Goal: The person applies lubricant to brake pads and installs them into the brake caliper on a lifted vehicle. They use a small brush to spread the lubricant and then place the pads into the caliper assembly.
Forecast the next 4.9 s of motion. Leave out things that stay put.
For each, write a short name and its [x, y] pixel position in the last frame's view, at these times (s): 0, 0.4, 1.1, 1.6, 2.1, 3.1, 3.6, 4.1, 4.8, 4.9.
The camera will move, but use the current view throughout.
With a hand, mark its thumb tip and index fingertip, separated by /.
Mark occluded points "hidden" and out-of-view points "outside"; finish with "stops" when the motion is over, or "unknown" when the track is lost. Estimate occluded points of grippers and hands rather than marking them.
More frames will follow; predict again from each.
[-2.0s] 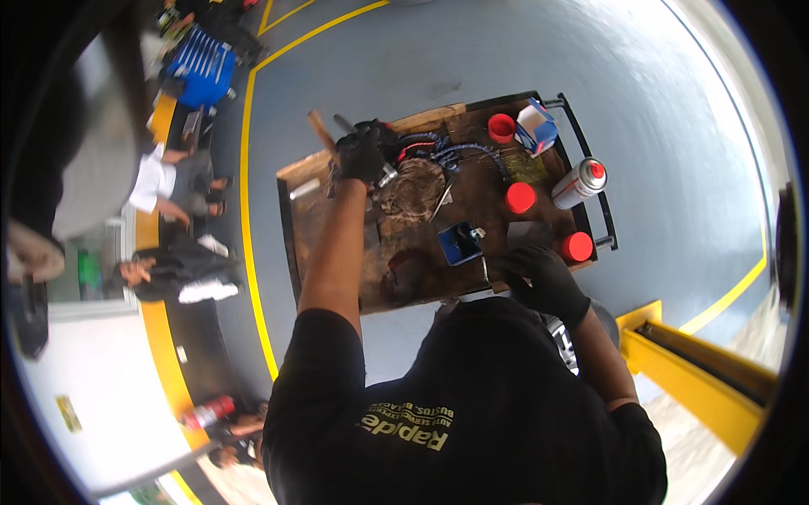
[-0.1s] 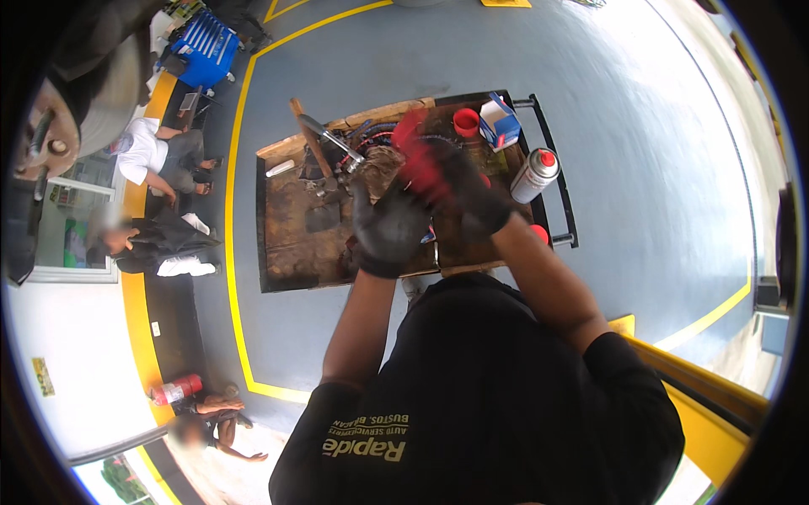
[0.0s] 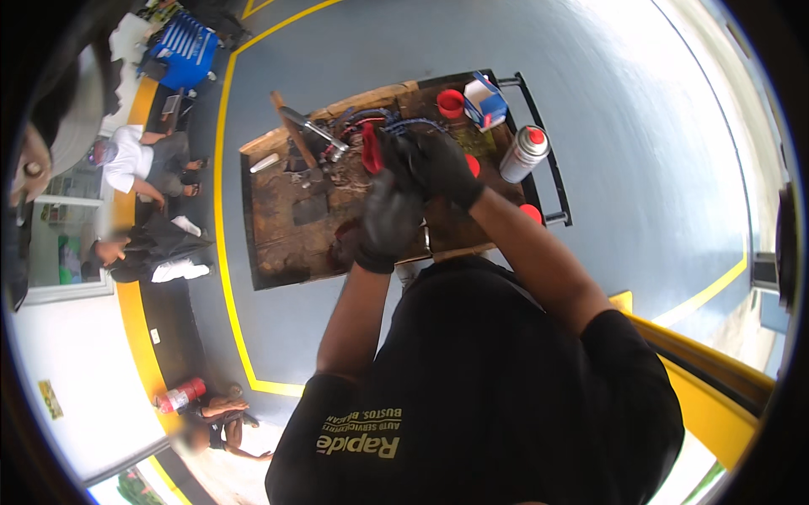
red and black rag: [373, 146] [375, 101] [387, 127] [338, 130] [351, 243] [336, 248] stops
small blue lubricant container: [407, 214] [407, 214] [407, 214] [407, 214] [407, 214] [414, 213] [420, 214] stops
metal caliper slide pin: hidden hidden hidden [372, 159] [399, 172] [449, 198] [431, 198] stops
left hand: [403, 185]/[406, 152] [355, 123]/[354, 103] [380, 121]/[381, 115] [336, 133]/[332, 128] [376, 248]/[350, 221] [408, 226]/[396, 188] [412, 226]/[405, 188] stops
right hand: [401, 143]/[401, 139] [390, 133]/[375, 131] [371, 132]/[374, 108] [372, 167]/[372, 153] [435, 246]/[448, 244] [467, 208]/[462, 196] [442, 208]/[434, 196] [437, 199]/[434, 191] stops

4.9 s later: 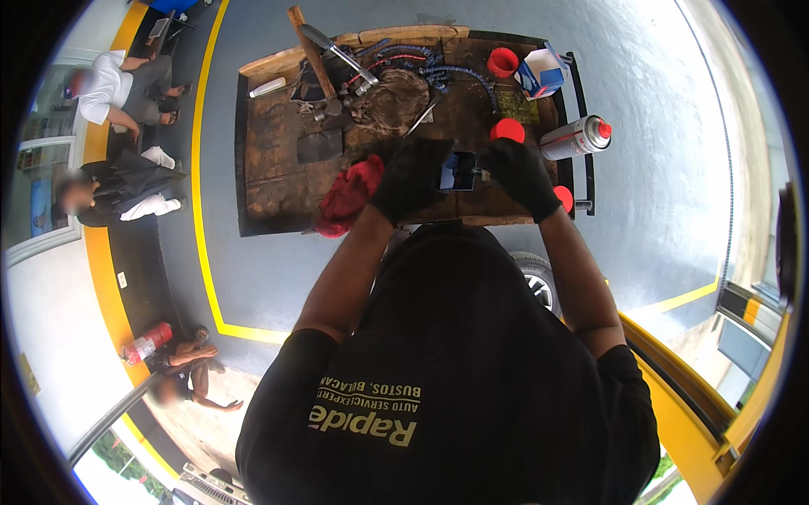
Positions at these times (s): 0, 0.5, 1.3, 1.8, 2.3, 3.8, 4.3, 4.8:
small blue lubricant container: [456, 170] [455, 170] [454, 169] [452, 169] [444, 164] stops
left hand: [445, 187]/[454, 144] [443, 190]/[452, 144] [444, 187]/[450, 141] [443, 190]/[449, 141] [438, 185]/[436, 136] unknown
right hand: [484, 160]/[486, 154] [484, 162]/[483, 152] [488, 157]/[492, 155] [488, 161]/[487, 150] [500, 166]/[501, 150] unknown

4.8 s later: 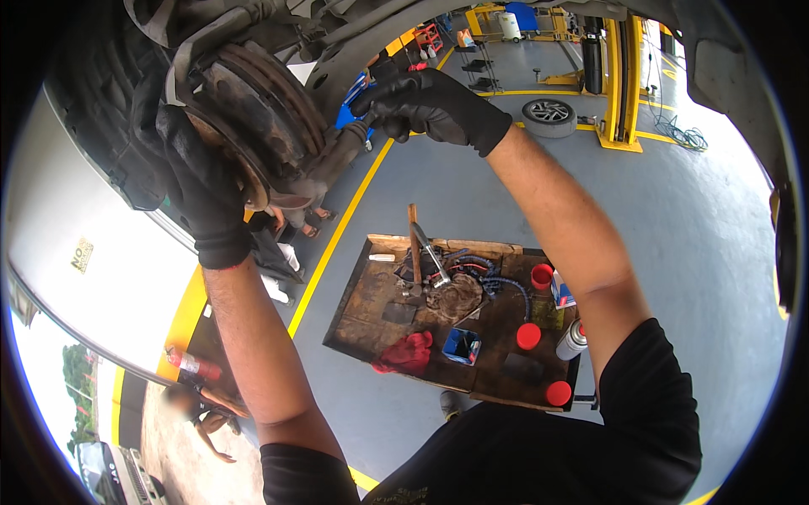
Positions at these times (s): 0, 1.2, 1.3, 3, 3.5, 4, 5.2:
red and black rag: [404, 353] [404, 353] [404, 353] [404, 353] [390, 359] [394, 299] [416, 159]
right hand: [377, 108]/[357, 104] [354, 113]/[348, 135] [357, 102]/[349, 127] [398, 83]/[365, 101] [398, 359]/[397, 356] [417, 256]/[401, 261] [398, 90]/[366, 84]

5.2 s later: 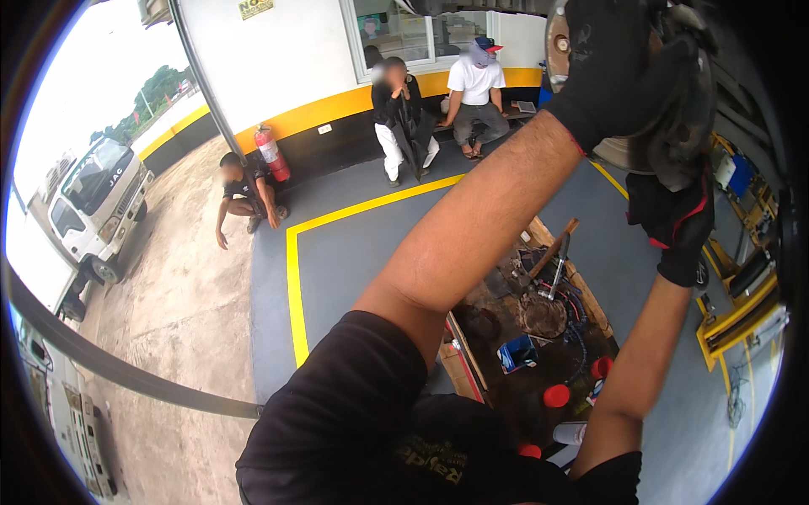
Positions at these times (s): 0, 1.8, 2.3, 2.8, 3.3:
red and black rag: [660, 208] [735, 221] [730, 220] [774, 250] [755, 250]
left hand: [678, 43]/outside [634, 27]/[647, 8] [635, 27]/[652, 6] [627, 26]/[650, 14] [634, 29]/[643, 9]
right hand: [698, 162]/[681, 131] [687, 156]/[677, 132] [692, 166]/[684, 145] [676, 152]/[669, 133] [673, 192]/[670, 170]

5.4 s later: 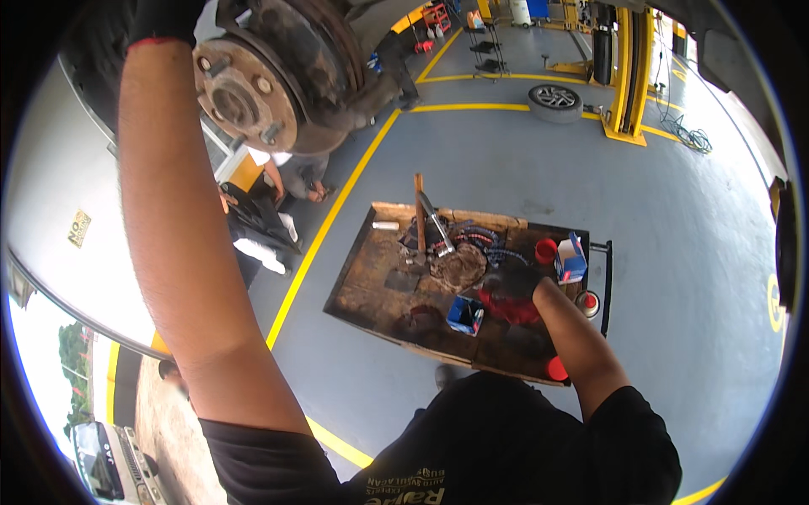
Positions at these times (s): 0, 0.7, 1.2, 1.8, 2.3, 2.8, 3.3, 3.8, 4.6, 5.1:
right hand: [490, 285]/[485, 274] [389, 56]/[374, 63] [465, 6]/[429, 10] outside outside outside outside outside outside outside

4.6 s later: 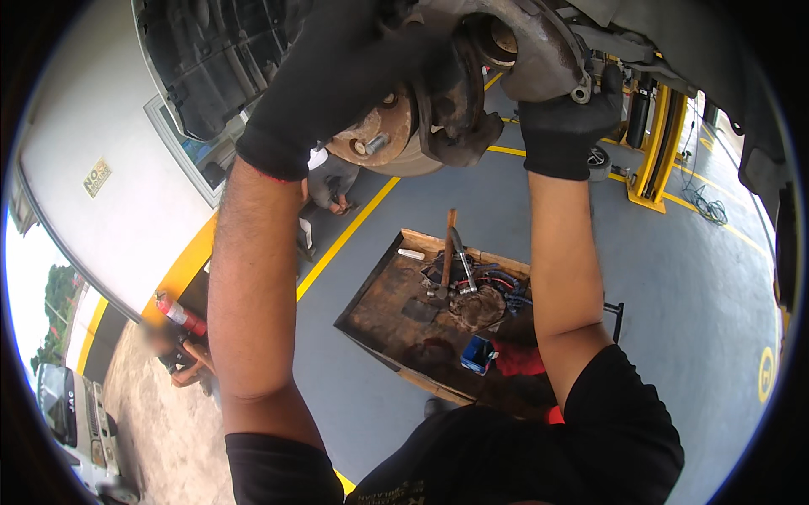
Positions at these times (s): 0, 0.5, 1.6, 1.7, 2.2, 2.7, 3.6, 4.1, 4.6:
grey metal brake caliper: [528, 48] [534, 44] [525, 39] [533, 42] [478, 58] [459, 71] [441, 70] [458, 79] [461, 71]
left hand: [416, 43]/outside [411, 30]/outside [426, 56]/outside [432, 58]/outside [415, 45]/outside [418, 7]/outside [350, 17]/outside [338, 20]/outside [349, 20]/outside
right hand: [619, 65]/[586, 28] [563, 51]/[580, 22] [524, 46]/outside [526, 44]/outside [509, 113]/[522, 45] [552, 61]/[515, 35] [518, 6]/outside [539, 84]/[497, 66] [518, 94]/[488, 89]

